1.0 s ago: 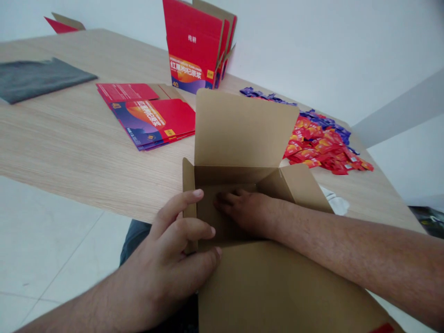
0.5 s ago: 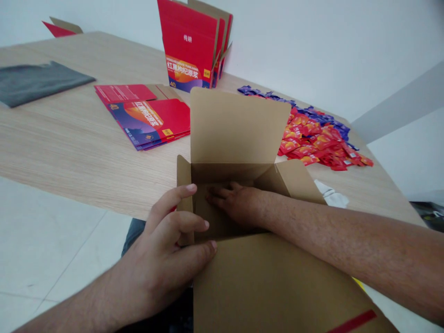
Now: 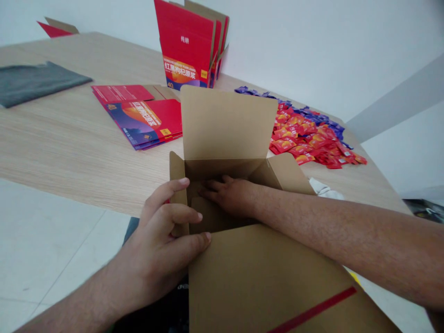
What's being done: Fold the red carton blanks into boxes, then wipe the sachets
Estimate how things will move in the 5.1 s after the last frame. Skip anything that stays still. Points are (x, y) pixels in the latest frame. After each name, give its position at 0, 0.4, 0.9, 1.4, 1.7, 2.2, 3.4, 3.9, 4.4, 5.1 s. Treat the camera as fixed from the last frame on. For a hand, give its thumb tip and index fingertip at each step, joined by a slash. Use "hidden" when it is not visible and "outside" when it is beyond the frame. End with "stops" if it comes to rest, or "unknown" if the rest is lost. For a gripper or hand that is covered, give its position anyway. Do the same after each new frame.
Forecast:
red printed carton: (234, 224) (241, 226) (241, 228) (238, 227) (237, 227) (242, 228) hidden (234, 198) (229, 138) (129, 91)
right hand: (219, 204)/(201, 195) (236, 217)/(212, 208) (243, 224)/(222, 217) (232, 217)/(209, 204) (230, 216)/(205, 197) (254, 234)/(235, 226) unknown

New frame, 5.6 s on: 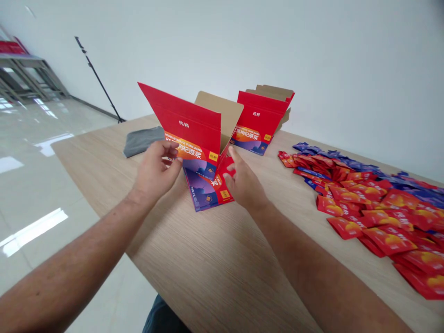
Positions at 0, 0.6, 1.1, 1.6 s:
red printed carton: (196, 144) (194, 129) (198, 122) (208, 111)
left hand: (181, 159)/(177, 146) (223, 153)/(228, 130) (204, 140)/(204, 135) (221, 120)/(218, 117)
right hand: (228, 174)/(228, 149) (265, 203)/(266, 183) stops

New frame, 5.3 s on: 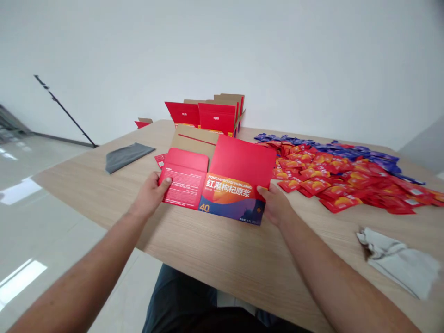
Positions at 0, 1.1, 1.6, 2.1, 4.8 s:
red printed carton: (215, 178) (280, 214) (284, 226) (278, 247) (298, 271)
left hand: (172, 177)/(169, 179) (249, 223)/(242, 211) (243, 236)/(234, 232) (235, 240)/(234, 237) (237, 293)/(259, 310)
right hand: (255, 186)/(251, 179) (390, 259)/(368, 225) outside/(368, 230) unknown

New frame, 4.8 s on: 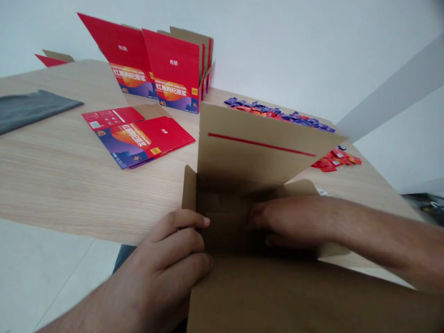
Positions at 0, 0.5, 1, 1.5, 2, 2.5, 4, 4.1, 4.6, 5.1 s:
red printed carton: (253, 227) (248, 233) (251, 236) (252, 235) (245, 233) (246, 234) (250, 219) (252, 219) (248, 216) (219, 169)
left hand: (190, 260)/(213, 270) (180, 268)/(202, 282) (185, 268)/(203, 281) (185, 269)/(202, 279) (187, 268)/(201, 278) (180, 265)/(200, 274) (186, 269)/(202, 270) (181, 265)/(200, 271) (180, 247)/(193, 255) (143, 198)/(137, 178)

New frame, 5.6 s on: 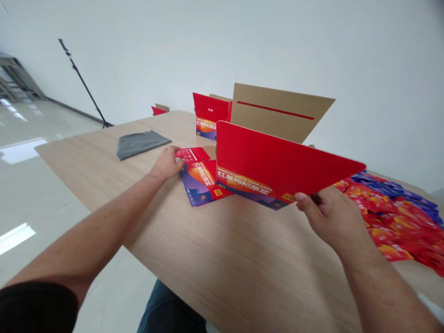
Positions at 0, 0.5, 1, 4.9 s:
red printed carton: (271, 159) (303, 166) (332, 173) hidden
red printed carton: (201, 174) (207, 179) (211, 205) (239, 242)
left hand: (182, 160)/(180, 150) (203, 155)/(194, 147) (206, 173)/(194, 164) unknown

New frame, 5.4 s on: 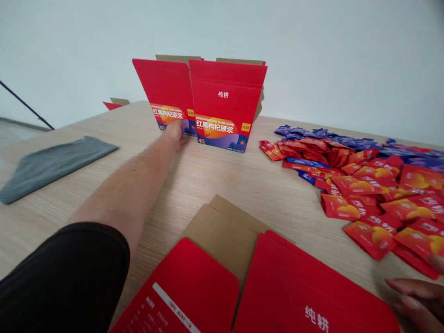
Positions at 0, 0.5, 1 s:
red printed carton: (246, 291) (246, 291) (237, 305)

